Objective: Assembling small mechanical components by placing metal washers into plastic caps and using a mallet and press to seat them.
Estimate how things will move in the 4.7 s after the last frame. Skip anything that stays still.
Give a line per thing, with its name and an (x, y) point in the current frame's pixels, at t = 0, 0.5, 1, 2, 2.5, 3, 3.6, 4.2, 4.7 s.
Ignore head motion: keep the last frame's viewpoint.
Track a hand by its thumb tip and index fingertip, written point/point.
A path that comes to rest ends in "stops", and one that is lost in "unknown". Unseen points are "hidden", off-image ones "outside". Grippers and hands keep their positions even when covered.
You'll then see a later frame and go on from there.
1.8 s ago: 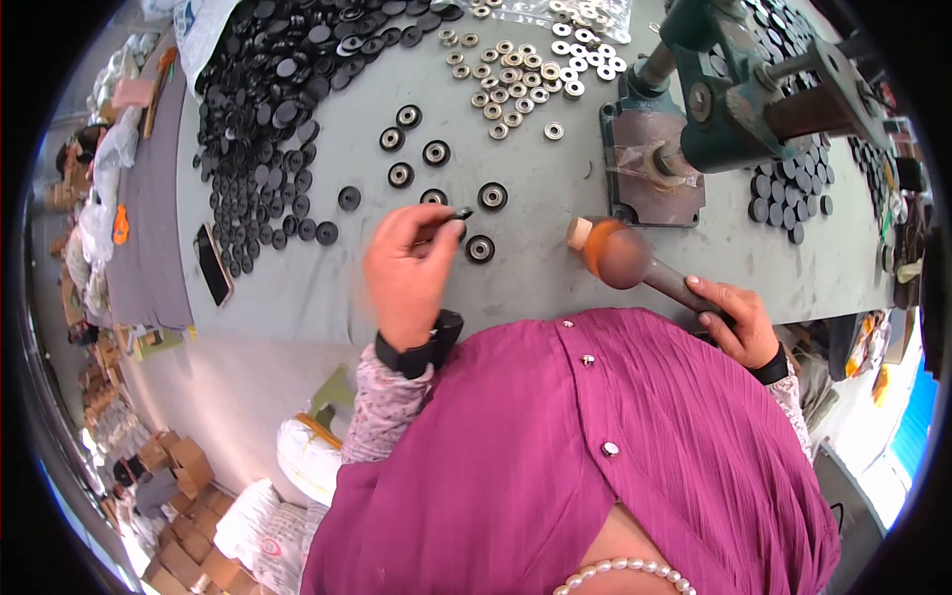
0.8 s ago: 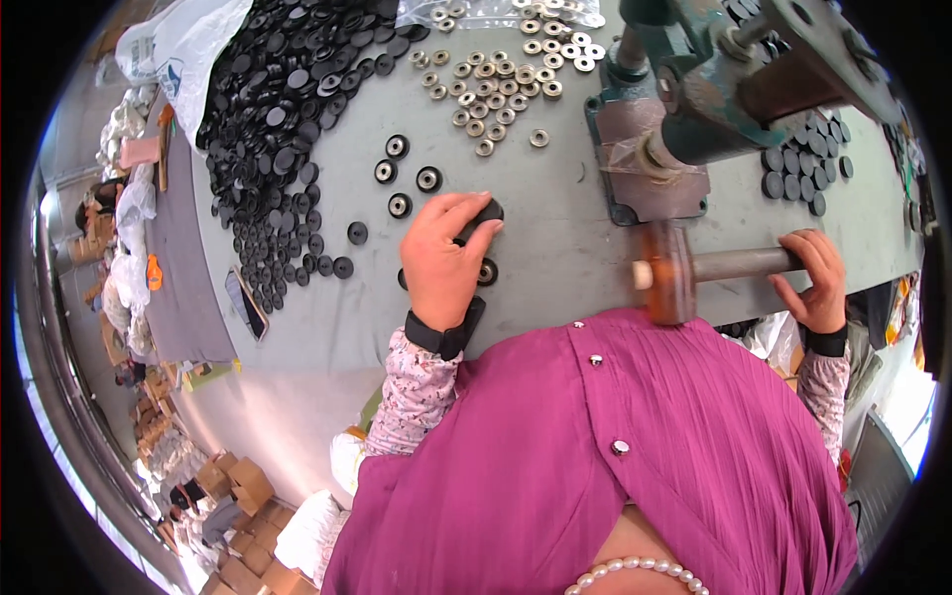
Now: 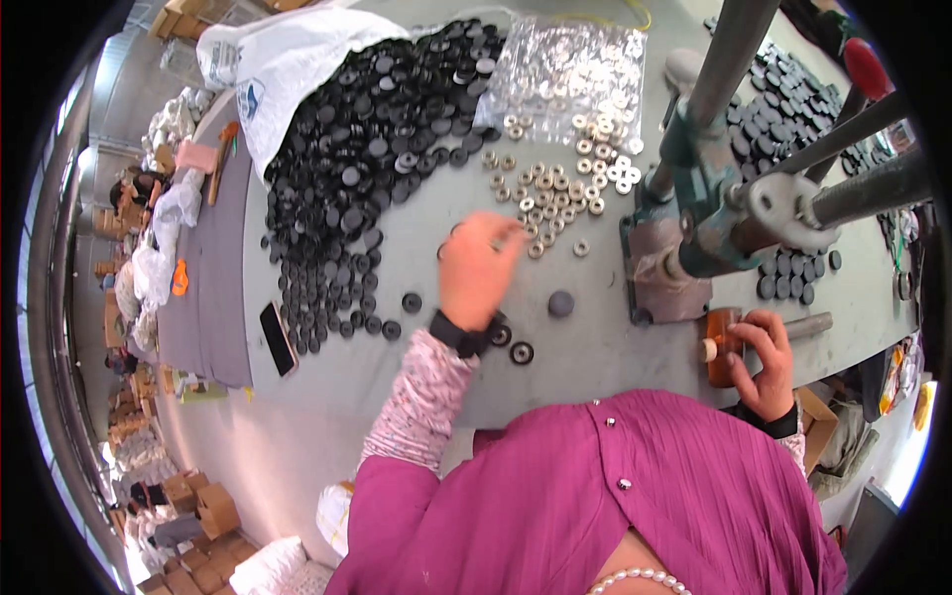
black plastic cap: hidden hidden hidden hidden hidden (515, 307) (455, 239) (467, 233) (478, 228)
black plastic cap: hidden hidden hidden hidden hidden (437, 235) (437, 235) (436, 234) (469, 194)
black plastic cap: hidden hidden hidden hidden hidden hidden (430, 257) (408, 239) (399, 245)
left hand: (519, 242)/(512, 226) (526, 104)/(519, 103) (444, 132)/(444, 125) (469, 158)/(465, 139) (456, 204)/(448, 187) (520, 299)/(521, 266) (436, 261)/(426, 241) (396, 238)/(407, 228) (391, 243)/(400, 232)
right hand: (737, 360)/(737, 331) (729, 368)/(735, 342) (727, 369)/(734, 346) (726, 366)/(732, 340) (737, 360)/(740, 335) (549, 318)/(524, 285) (476, 241)/(463, 222) (453, 231)/(437, 227) (481, 199)/(468, 183)

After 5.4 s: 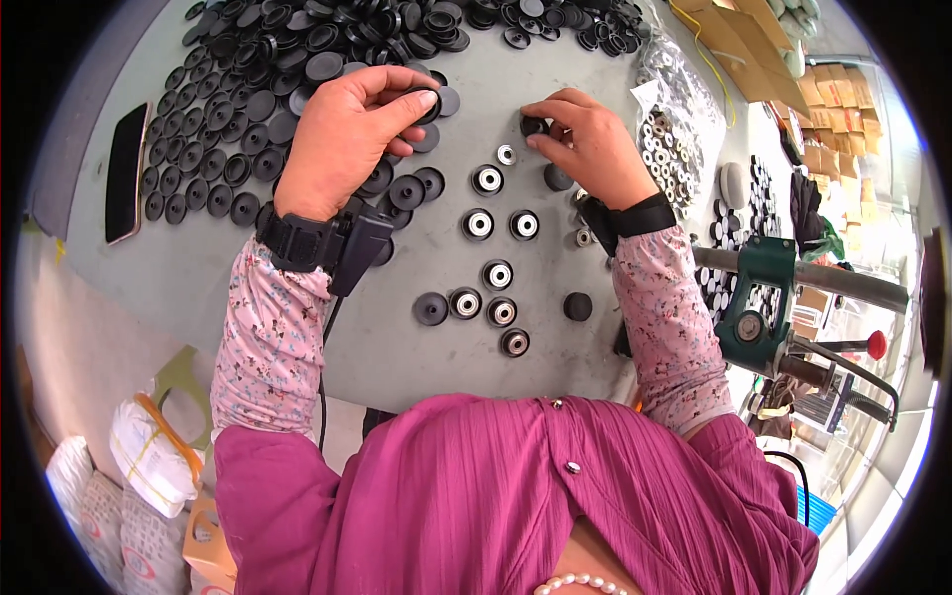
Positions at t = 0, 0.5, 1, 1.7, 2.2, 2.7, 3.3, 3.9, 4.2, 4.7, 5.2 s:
black plastic cap: (534, 126) (545, 123) (487, 180) (495, 167) stops
black plastic cap: (424, 106) (425, 100) (420, 98) (381, 112) hidden hidden hidden hidden hidden hidden hidden
black plastic cap: hidden hidden hidden (467, 134) (463, 128) (481, 221) (488, 225) (494, 229) stops
black plastic cap: hidden hidden hidden hidden hidden hidden (403, 214) (422, 172) (541, 188) (523, 217) (525, 220)
left hand: (428, 97)/(434, 89) (428, 93)/(433, 85) (423, 91)/(429, 82) (416, 65)/(413, 93) (419, 70)/(417, 94) (415, 72)/(409, 91) (389, 55)/(389, 77) (406, 61)/(399, 83) (387, 62)/(385, 82) (410, 79)/(405, 94) (416, 167)/(413, 145)
right hand: (537, 131)/(528, 109) (548, 137)/(539, 109) (498, 199)/(489, 168) (481, 134)/(469, 113) (476, 147)/(469, 116) (497, 243)/(492, 213) (419, 235)/(403, 204) (441, 185)/(422, 149) (548, 210)/(541, 170) (528, 237)/(531, 209) (516, 184)/(513, 153)

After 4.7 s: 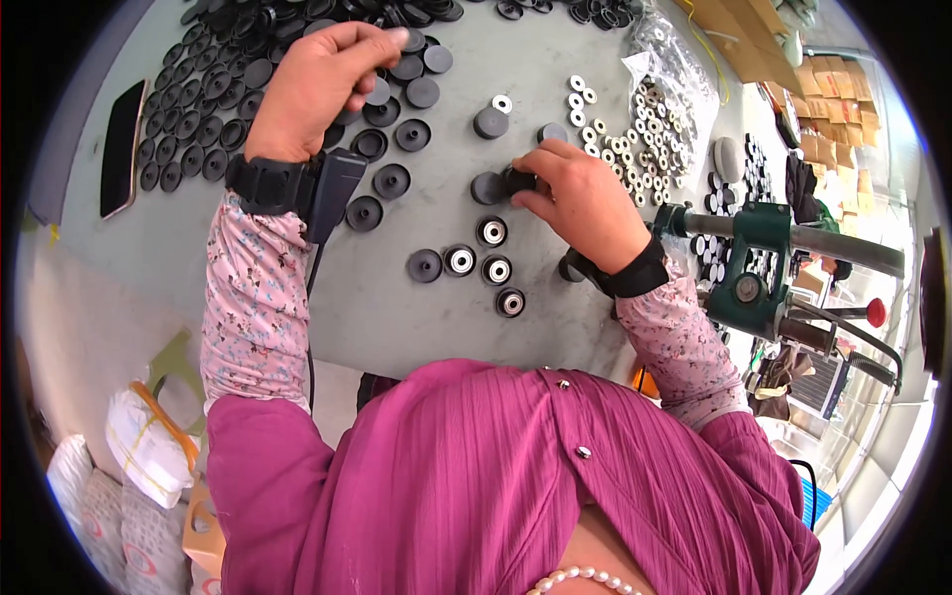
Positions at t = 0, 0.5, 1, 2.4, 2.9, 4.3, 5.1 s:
black plastic cap: hidden hidden (439, 187) (476, 233) (511, 221) hidden (508, 208)
left hand: (407, 44)/(401, 59) (411, 132)/(409, 110) (418, 60)/(408, 58) (411, 236)/(409, 208) (402, 215)/(396, 193) (381, 249)/(367, 210) (486, 292)/(482, 271)
right hand: (523, 201)/(526, 174) (510, 143)/(507, 114) (464, 211)/(444, 182) (491, 246)/(488, 232) (513, 245)/(515, 213) (476, 268)/(453, 241) (531, 282)/(529, 248)

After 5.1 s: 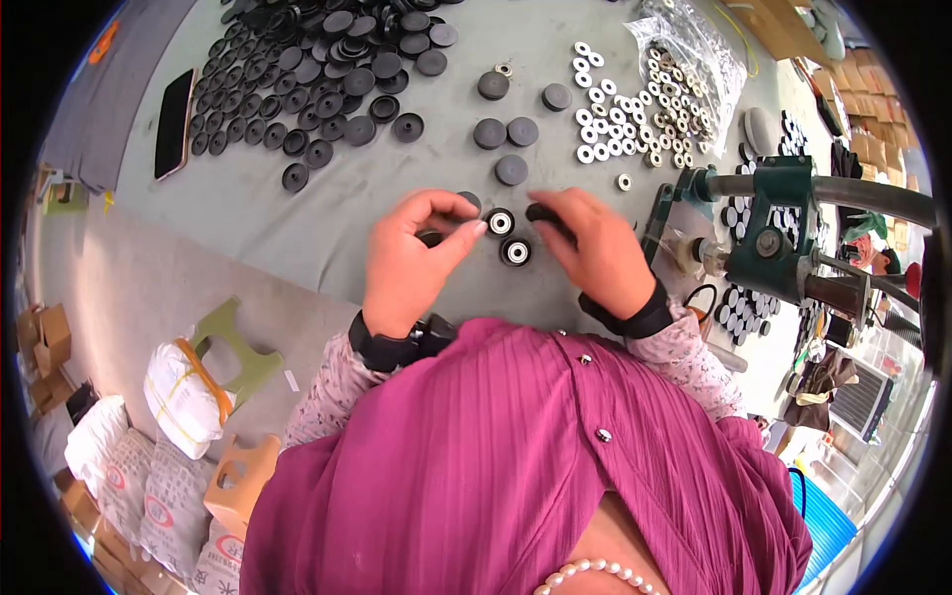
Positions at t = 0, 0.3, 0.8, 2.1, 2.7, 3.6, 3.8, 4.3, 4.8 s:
black plastic cap: hidden hidden (603, 203) (603, 203) (604, 205) (558, 197) stops
black plastic cap: (467, 201) (485, 188) (486, 161) stops
black plastic cap: (541, 214) (558, 200) (502, 224) (504, 182) stops
black plastic cap: hidden hidden hidden (518, 251) (528, 203) stops
metal washer: (623, 181) (623, 181) (623, 181) (623, 181) (623, 181) (606, 189) (577, 220) hidden hidden
black plastic disc: hidden hidden hidden hidden hidden (461, 197) (489, 228) (460, 264) (460, 264)
left hand: (489, 236)/(487, 218) (470, 203)/(471, 172) (416, 182)/(409, 152) (506, 248)/(486, 252) (398, 131)/(387, 110) (448, 216)/(456, 190) (465, 251)/(477, 226) (397, 224)/(395, 195) (392, 213)/(396, 199)
right hand: (539, 232)/(535, 198) (564, 219)/(557, 184) (507, 246)/(508, 212) (527, 270)/(520, 240) (591, 225)/(611, 185) (606, 204)/(606, 183) (581, 236)/(580, 212) (433, 221)/(432, 206) (421, 222)/(421, 205)

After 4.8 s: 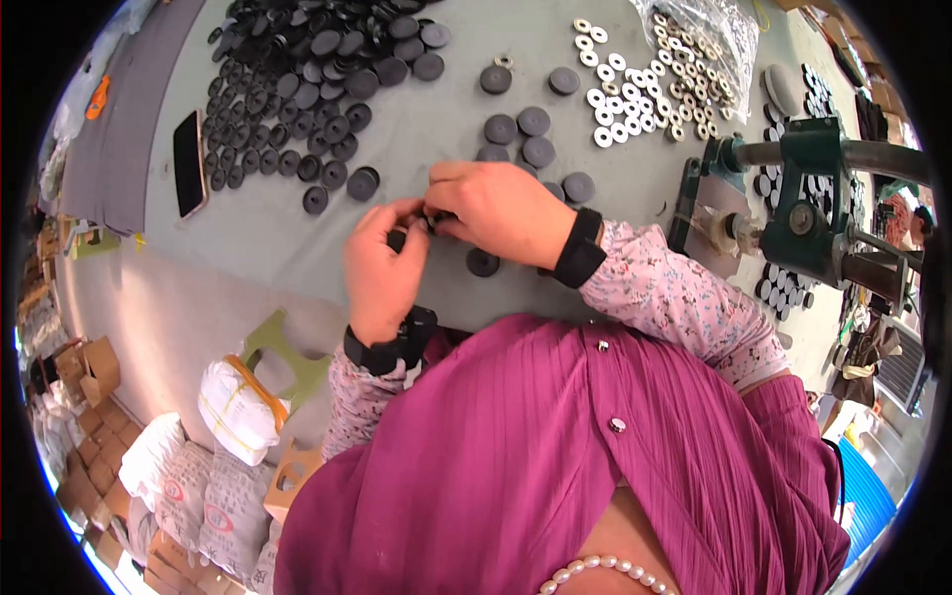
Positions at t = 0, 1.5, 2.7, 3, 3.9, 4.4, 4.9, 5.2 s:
amber-headed mallet: hidden hidden hidden (742, 328) (538, 221) (538, 252) (636, 188) (649, 177)
black plastic cap: hidden hidden hidden (340, 241) (372, 241) (411, 235) (460, 191) (459, 191)
left hand: (417, 220)/(419, 206) (390, 188)/(380, 173) (423, 217)/(407, 188) (357, 239)/(349, 205) (367, 232)/(373, 203) (406, 233)/(402, 211) (457, 181)/(451, 171) (453, 186)/(449, 174)
right hand: (446, 226)/(443, 210) (561, 175)/(558, 155) (648, 350)/(645, 333) (741, 346)/(748, 316) (593, 281)/(582, 216) (596, 282)/(573, 228) (655, 248)/(654, 203) (665, 237)/(659, 194)

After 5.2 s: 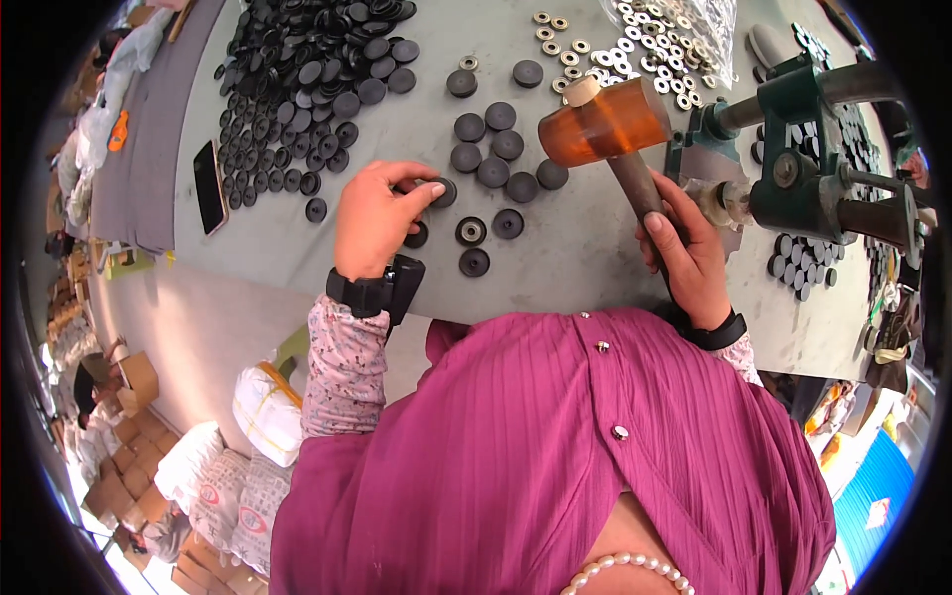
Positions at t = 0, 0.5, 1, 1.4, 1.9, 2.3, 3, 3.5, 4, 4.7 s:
amber-headed mallet: (620, 153) (609, 153) (611, 154) (612, 156) (610, 155) (608, 157) (606, 162) (602, 158) (606, 160) (670, 134)
black plastic cap: (440, 192) (437, 194) (544, 231) stops
black plastic disc: (507, 223) (507, 223) (503, 223) (499, 223) (459, 192) (462, 231) (476, 225) (476, 225) (476, 225) hidden
black plastic disc: (411, 198) (411, 198) (411, 198) (411, 198) (411, 198) (411, 198) (414, 191) (417, 187) (420, 155) (424, 154)
left hand: (437, 188)/(434, 177) (446, 207)/(433, 180) (539, 254)/(542, 218) (495, 246)/(492, 214) (455, 199)/(452, 187) (451, 235)/(447, 213) (451, 234)/(431, 225) (411, 193)/(407, 181) (409, 149)/(404, 140) (553, 126)/(545, 108)
right hand: (651, 216)/(643, 173) (644, 219)/(638, 176) (643, 219)/(636, 174) (644, 223)/(637, 177) (644, 224)/(639, 179) (642, 227)/(636, 181) (638, 230)/(634, 181) (641, 231)/(636, 183) (643, 232)/(636, 185) (681, 209)/(674, 166)

